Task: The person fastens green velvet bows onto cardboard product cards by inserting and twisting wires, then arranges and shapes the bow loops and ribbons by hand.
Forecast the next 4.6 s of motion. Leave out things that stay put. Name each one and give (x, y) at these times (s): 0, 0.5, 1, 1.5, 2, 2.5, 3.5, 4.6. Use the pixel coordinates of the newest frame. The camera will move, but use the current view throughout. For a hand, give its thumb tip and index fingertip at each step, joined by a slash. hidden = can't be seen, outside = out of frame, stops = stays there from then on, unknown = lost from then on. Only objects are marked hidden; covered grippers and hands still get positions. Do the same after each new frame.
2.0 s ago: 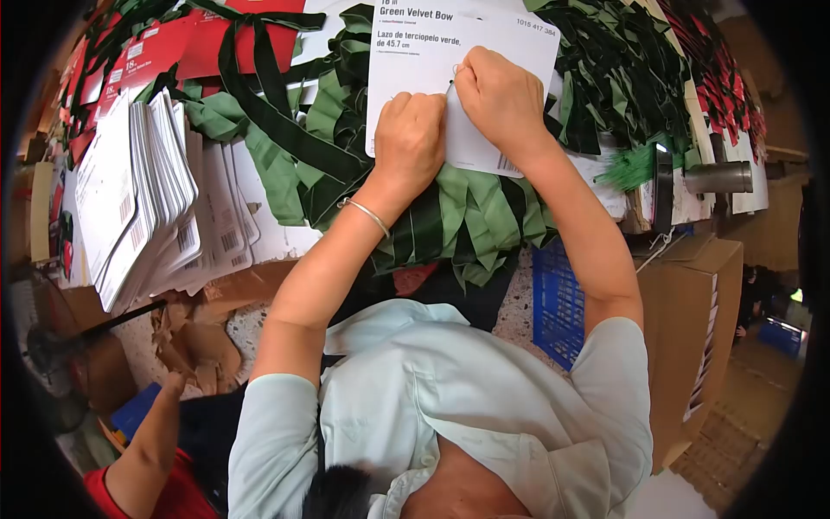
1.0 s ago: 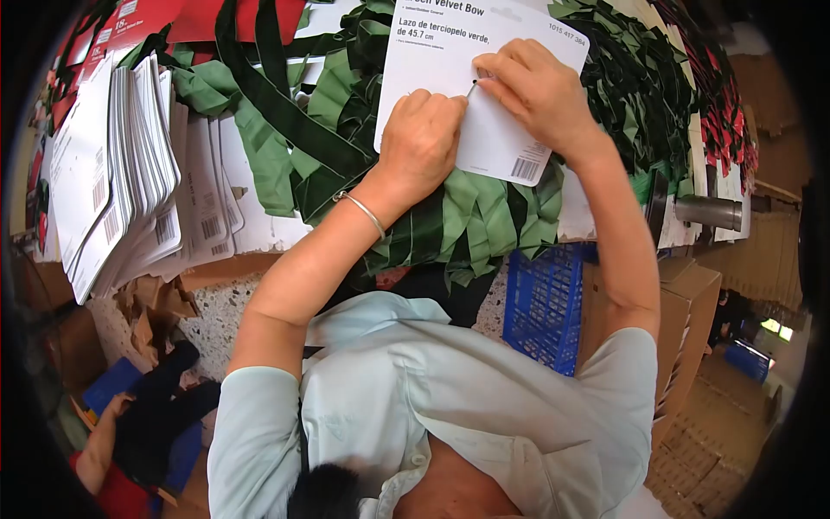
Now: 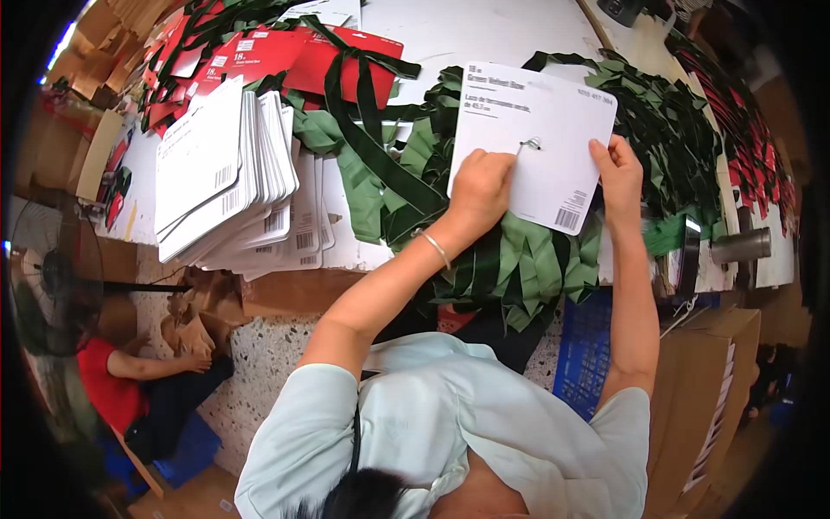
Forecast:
red and white product card: (532, 145) (416, 152) (440, 157) (424, 122) outside (328, 77) (323, 57) (323, 57)
green velvet bow: hidden (462, 130) (461, 153) (441, 101) outside (335, 62) (325, 52) (325, 52)
left hand: (505, 168)/(512, 161) (474, 236)/(449, 191) (381, 189)/(387, 153) (374, 151)/(378, 125) (342, 116)/(364, 111) (359, 123)/(354, 114) unknown
right hand: (594, 142)/(592, 143) (421, 253)/(413, 223) (479, 154)/(470, 124) (491, 101)/(517, 63) (498, 10)/(491, 15) (354, 66)/(379, 60) unknown

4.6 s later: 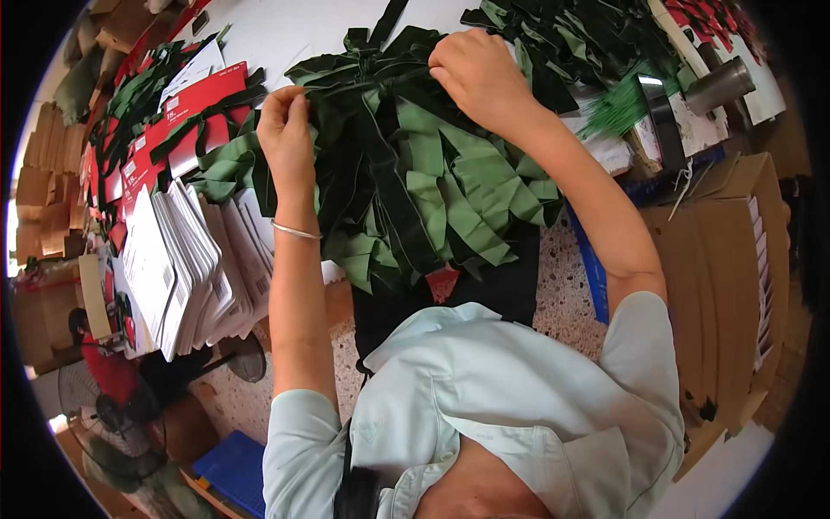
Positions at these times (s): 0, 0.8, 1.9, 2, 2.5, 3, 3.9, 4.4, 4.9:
green velvet bow: (370, 91) (366, 126) (381, 144) stops
left hand: (298, 96)/(299, 86) (348, 131)/(340, 122) (340, 128)/(333, 119) (341, 128)/(333, 119) (339, 128)/(334, 120) (340, 128)/(333, 120) (341, 127)/(334, 117) (343, 135)/(324, 120) (396, 147)/(391, 129)
right hand: (435, 76)/(437, 65) (391, 115)/(388, 105) (617, 153)/(612, 141) (617, 152)/(612, 140) (620, 161)/(617, 150) (619, 169)/(616, 158) (608, 170)/(602, 158) (592, 170)/(586, 157) (600, 174)/(600, 166)

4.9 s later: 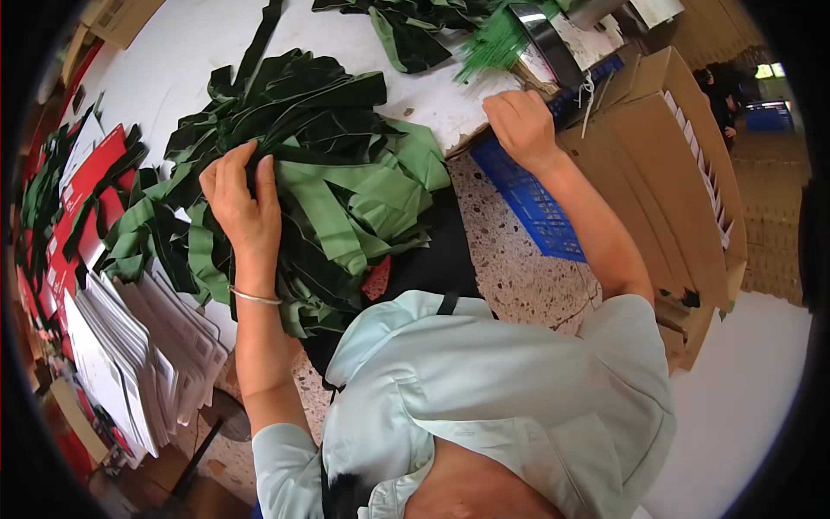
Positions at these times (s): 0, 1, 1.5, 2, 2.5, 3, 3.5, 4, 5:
green velvet bow: (266, 149) (249, 159) (252, 152) (254, 155) (251, 151) (258, 152) (235, 161) (242, 161) (242, 147)
thin green twist wire: hidden hidden (265, 139) (254, 143) (260, 142) (261, 145) (241, 155) (249, 152) (247, 145)
left hand: (265, 158)/(253, 142) (257, 171)/(243, 148) (256, 171)/(242, 151) (260, 172)/(245, 152) (255, 170)/(245, 149) (259, 169)/(248, 151) (221, 180)/(212, 177) (219, 171)/(226, 164) (228, 156)/(239, 154)
right hand: (491, 112)/(488, 104) (288, 214)/(260, 215) (280, 134)/(275, 129) (269, 142)/(269, 137) (274, 137)/(274, 131) (282, 143)/(279, 136) (272, 142)/(273, 137) (276, 144)/(278, 137) (263, 138)/(259, 136)

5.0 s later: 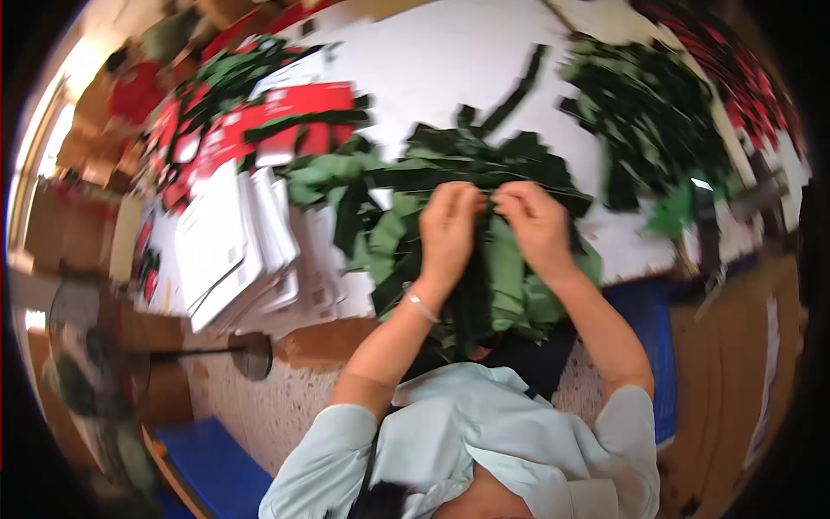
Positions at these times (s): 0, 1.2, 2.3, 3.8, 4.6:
green velvet bow: (488, 195) (495, 199) (504, 208) (488, 197) (486, 213)
thin green twist wire: (489, 195) (495, 190) (506, 201) (495, 197) (491, 196)
left hand: (470, 191)/(477, 195) (489, 198)/(489, 193) (498, 213)/(501, 197) (500, 224)/(504, 214) (240, 279)/(212, 268)
right hand: (505, 199)/(502, 195) (505, 196)/(503, 186) (535, 200)/(522, 201) (494, 183)/(485, 178) (511, 192)/(501, 185)

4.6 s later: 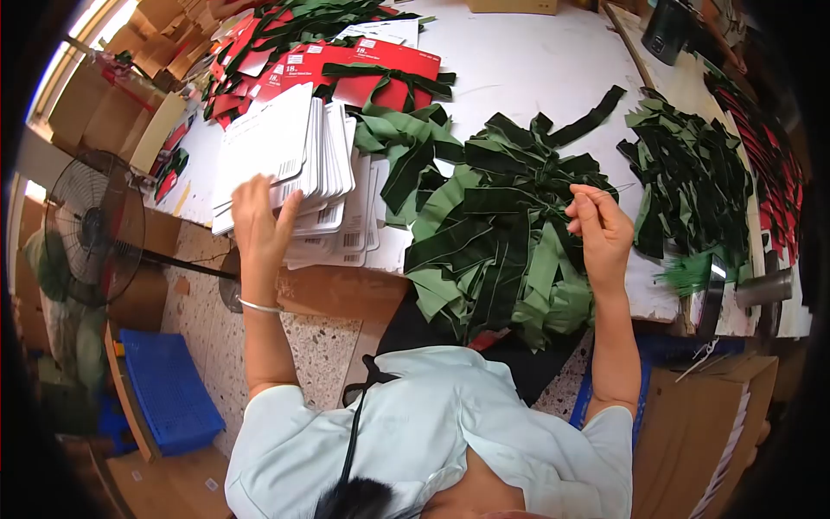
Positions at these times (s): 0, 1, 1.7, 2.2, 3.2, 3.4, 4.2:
green velvet bow: (551, 208) (564, 212) (554, 196) (521, 203) hidden hidden hidden
red and white product card: (266, 145) (283, 127) (427, 177) (426, 131) (548, 209) (550, 216) (541, 210)
thin green twist wire: (560, 195) (575, 196) (537, 184) (483, 165) (526, 182) (531, 208) (537, 204)
left hand: (292, 192)/(267, 171) (252, 171)/(247, 175) (419, 223)/(416, 201) (406, 180)/(407, 173) (492, 239)/(510, 213) (501, 251)/(531, 230) (498, 266)/(526, 235)
right hand: (578, 197)/(571, 189) (579, 208)/(566, 198) (556, 205)/(549, 196) (523, 192)/(518, 186) (618, 181)/(623, 163) (585, 230)/(597, 205) (534, 205)/(538, 202)

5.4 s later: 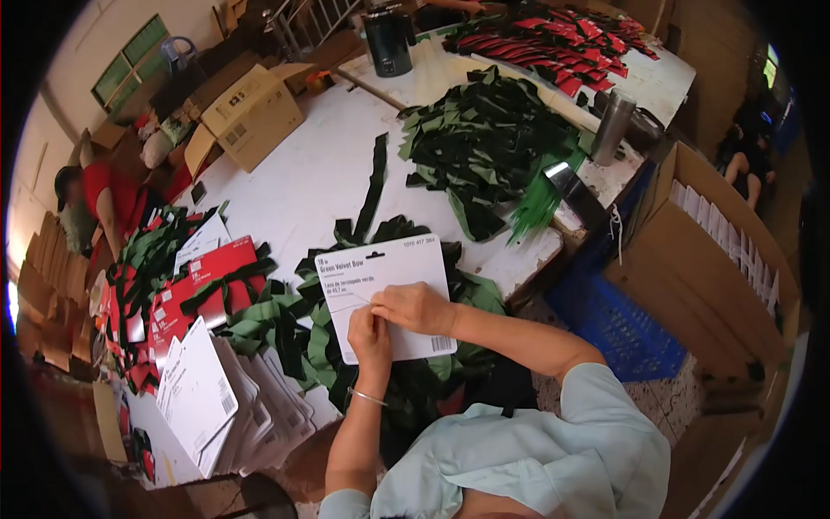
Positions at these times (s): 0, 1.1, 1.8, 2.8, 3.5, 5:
thin green twist wire: (364, 300) (386, 330) (375, 309) stops
left hand: (378, 311)/(378, 310) (395, 318)/(391, 322) (388, 326)/(388, 323) (373, 322)/(371, 313) (381, 328)/(381, 321) (383, 328)/(382, 320)
right hand: (379, 311)/(380, 307) (405, 350)/(394, 347) (385, 314)/(383, 309) (394, 316)/(391, 311) (382, 309)/(384, 302) (370, 307)/(385, 303)

